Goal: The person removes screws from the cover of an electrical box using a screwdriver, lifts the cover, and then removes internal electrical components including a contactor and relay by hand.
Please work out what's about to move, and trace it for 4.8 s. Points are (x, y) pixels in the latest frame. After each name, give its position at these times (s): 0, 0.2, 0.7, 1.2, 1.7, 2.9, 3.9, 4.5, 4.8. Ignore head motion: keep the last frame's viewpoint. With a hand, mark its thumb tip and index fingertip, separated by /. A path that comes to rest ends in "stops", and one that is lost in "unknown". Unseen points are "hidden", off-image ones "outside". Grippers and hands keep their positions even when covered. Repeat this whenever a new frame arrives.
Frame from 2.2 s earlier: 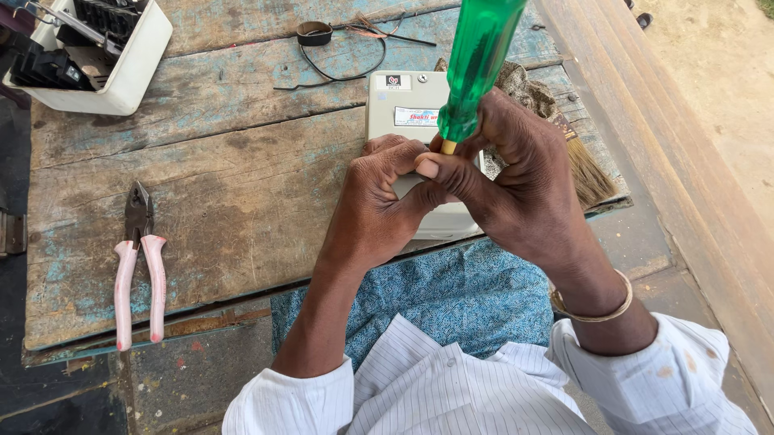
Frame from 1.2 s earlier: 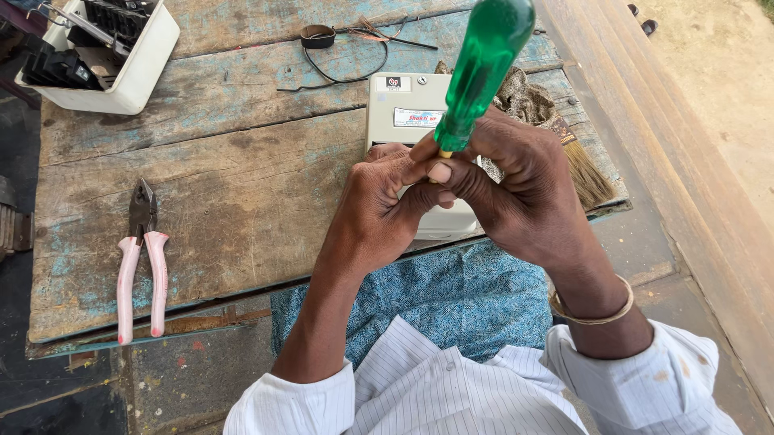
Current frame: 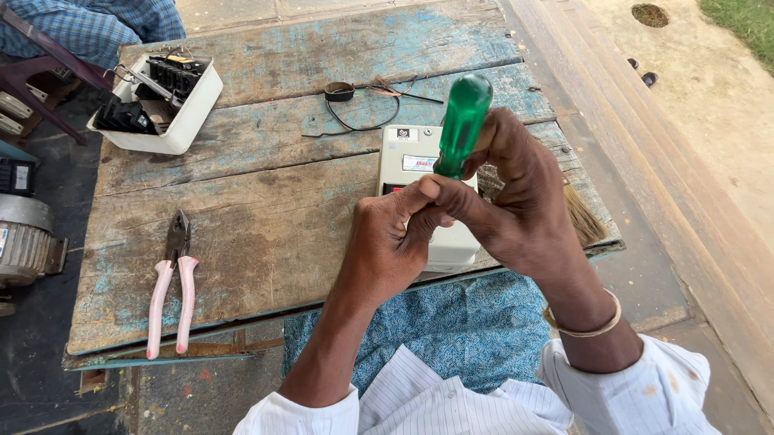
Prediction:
green-handled screwdriver: (458, 139) (462, 141) (473, 139) (467, 145) (455, 153) (471, 141) (469, 136) (439, 136) (480, 122)
left hand: (447, 207)/(455, 194) (450, 207)/(457, 199) (457, 210)/(457, 203) (454, 214)/(459, 197) (458, 219)/(455, 201) (457, 218)/(454, 211) (454, 221)/(453, 211) (455, 216)/(448, 206) (449, 213)/(454, 200)
right hand: (427, 195)/(446, 174) (438, 190)/(444, 157) (433, 179)/(446, 130) (428, 186)/(429, 159) (439, 197)/(423, 155) (423, 189)/(438, 162) (434, 181)/(438, 154) (437, 180)/(425, 149) (434, 180)/(444, 149)

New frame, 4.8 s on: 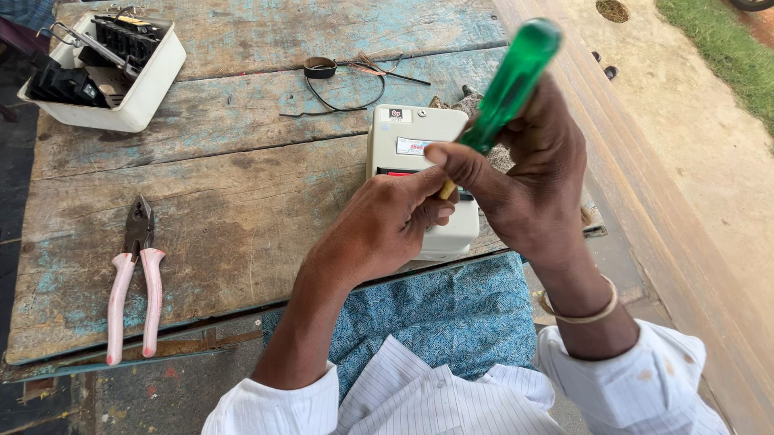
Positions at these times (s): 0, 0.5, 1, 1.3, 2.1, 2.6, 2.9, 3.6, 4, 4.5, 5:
green-handled screwdriver: (498, 106) (507, 115) (510, 98) (521, 104) (494, 105) (490, 111) (495, 94) (460, 124) (479, 164) (562, 66) (533, 39)
cream starter box with red and green buttons: (421, 180) (421, 180) (421, 180) (421, 180) (421, 180) (421, 180) (421, 180) (429, 183) (398, 197) (394, 192) (396, 187)
left hand: (448, 205)/(454, 191) (461, 212)/(445, 203) (461, 214)/(453, 200) (458, 213)/(440, 211) (456, 218)/(446, 209) (453, 217)/(445, 210) (451, 217)/(449, 210) (400, 189)/(373, 172) (353, 157)/(360, 154) (437, 146)/(436, 130) (481, 143)/(480, 137)
right hand: (444, 169)/(456, 135) (492, 151)/(459, 112) (482, 96)/(491, 146) (507, 54)/(507, 125) (472, 69)/(484, 115) (427, 79)/(463, 122) (421, 72)/(442, 147) (431, 122)/(448, 106) (449, 175)/(473, 183) outside/(542, 66) outside/(509, 23)

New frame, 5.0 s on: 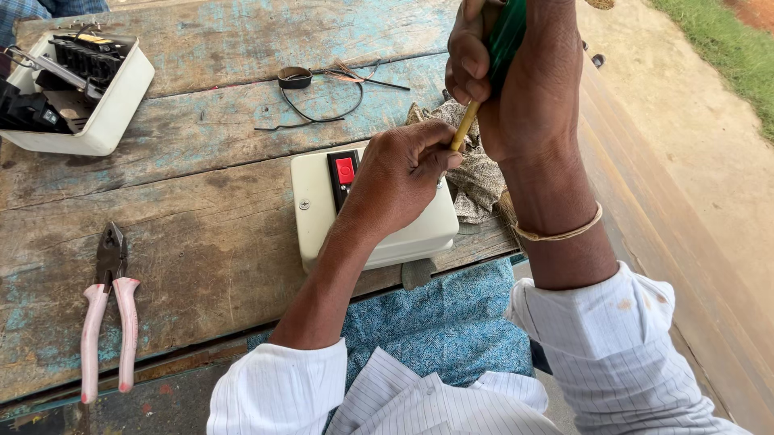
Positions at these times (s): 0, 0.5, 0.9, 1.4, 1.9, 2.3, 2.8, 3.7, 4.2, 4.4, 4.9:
green-handled screwdriver: (499, 54) (486, 63) (480, 61) (495, 63) (488, 74) (479, 76) (465, 86) (498, 74) (429, 156) stops
cream starter box with red and green buttons: (374, 205) (374, 205) (374, 205) (374, 205) (374, 205) (374, 205) (374, 205) (374, 205) (368, 209) (367, 205) (336, 199)
flat grey-green disc: (417, 273) (417, 273) (417, 273) (417, 273) (417, 273) (417, 273) (417, 273) (417, 273) (417, 273) (417, 273) (432, 242)
left hand: (457, 155)/(456, 149) (455, 154)/(456, 151) (457, 158)/(460, 150) (465, 167)/(458, 159) (468, 170)/(452, 167) (462, 169)/(451, 165) (447, 170)/(458, 147) (442, 218)/(440, 149) (422, 260)/(438, 149) (424, 260)/(441, 142) (401, 248)/(402, 128)
right hand: outside/(475, 38) outside/(477, 49) outside/(476, 78) outside/(491, 87) (507, 27)/(489, 89) outside/(490, 46) outside/(476, 30) outside/(478, 35) (457, 153)/(450, 149) (447, 260)/(458, 242) (428, 229)/(444, 215)

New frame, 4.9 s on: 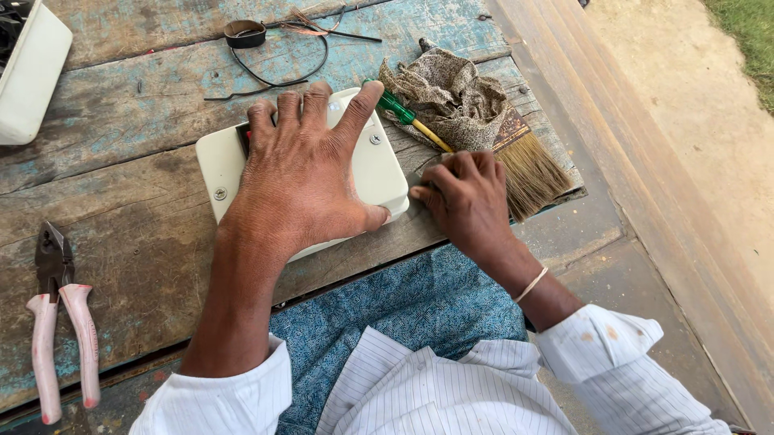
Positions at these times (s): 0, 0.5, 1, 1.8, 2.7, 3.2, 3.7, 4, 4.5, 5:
cream starter box with red and green buttons: (302, 174) (304, 172) (259, 183) (192, 203) (192, 203) (192, 203) (192, 203) (192, 203) (192, 203) (190, 194)
open white enclosure with electrical components: (24, 73) (24, 73) (24, 73) (24, 73) (24, 73) outside outside outside (87, 29) (104, 35)
flat grey-green disc: (413, 213) (426, 183) stops
left hand: (381, 223)/(373, 85) (383, 219)/(373, 99) (336, 232)/(338, 117) (261, 87)/(231, 75) (145, 84)/(64, 47) (138, 75)/(83, 57) (143, 74)/(97, 62) (189, 88)/(161, 69) (251, 75)/(245, 90) (315, 166)/(292, 114)
right hand: (410, 199)/(425, 182) (414, 181)/(418, 166) (374, 226)/(355, 162) (262, 120)/(243, 103) (182, 94)/(163, 79) (185, 93)/(165, 75) (209, 87)/(197, 71) (249, 80)/(245, 65) (272, 115)/(246, 13) (281, 107)/(211, 1)

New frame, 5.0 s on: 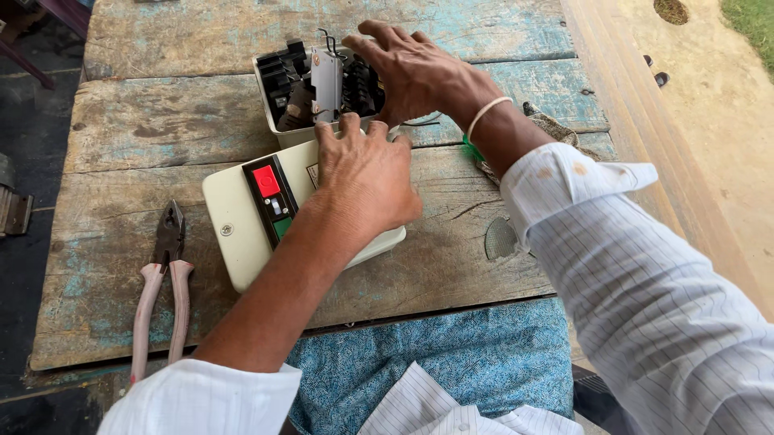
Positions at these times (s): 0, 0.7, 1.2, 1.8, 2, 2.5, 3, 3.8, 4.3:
cream starter box with red and green buttons: (305, 208) (304, 205) (306, 208) (243, 180) (215, 151) stops
open white enclosure with electrical components: (327, 89) (326, 89) (325, 89) (459, 164) (434, 219) (438, 210) (441, 203) (450, 211) (447, 216)
wide paintbrush: (615, 239) (615, 239) (615, 239) (615, 239) (615, 239) (615, 239) (639, 236) (618, 217) (618, 217)
crumpled patterned rag: (554, 130) (554, 130) (554, 130) (554, 130) (554, 130) (554, 130) (551, 156) (566, 145) (566, 145)
left hand: (410, 201)/(397, 148) (413, 222)/(393, 162) (372, 247)/(387, 169) (324, 158)/(293, 95) (276, 103)/(230, 55) (393, 167)/(367, 141) (398, 154)/(395, 141) (395, 155)/(405, 129) (391, 178)/(405, 145)
right hand: (383, 137)/(349, 37) (371, 132)/(340, 38) (364, 138)/(343, 28) (462, 223)/(511, 108) (438, 278)/(489, 162) (502, 220)/(531, 177) (529, 210)/(567, 164) (511, 257)/(522, 224) (521, 233)/(520, 216)

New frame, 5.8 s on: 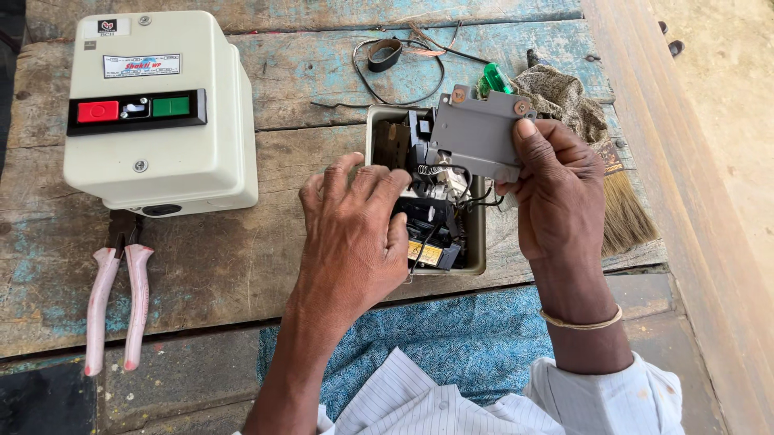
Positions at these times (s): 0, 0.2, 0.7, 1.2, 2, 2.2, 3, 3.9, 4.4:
grey metal plate with two copper screws: (479, 133) (472, 140) (469, 139) (481, 143) (494, 154) (488, 154) (560, 127) (516, 171) hidden
left hand: (401, 220)/(402, 178) (419, 195)/(407, 152) (430, 188)/(419, 161) (450, 188)/(437, 168) (458, 188)/(448, 170) (453, 186)/(444, 169) (449, 186)/(450, 166) (427, 181)/(444, 157) (400, 180)/(413, 163)
right hand: (528, 126)/(510, 132) (521, 130)/(503, 136) (512, 134)/(499, 126) (528, 139)/(509, 140) (517, 169)/(531, 151) (517, 166)/(516, 142) (573, 156)/(571, 134) (519, 190)/(547, 160) (443, 204)/(467, 171)

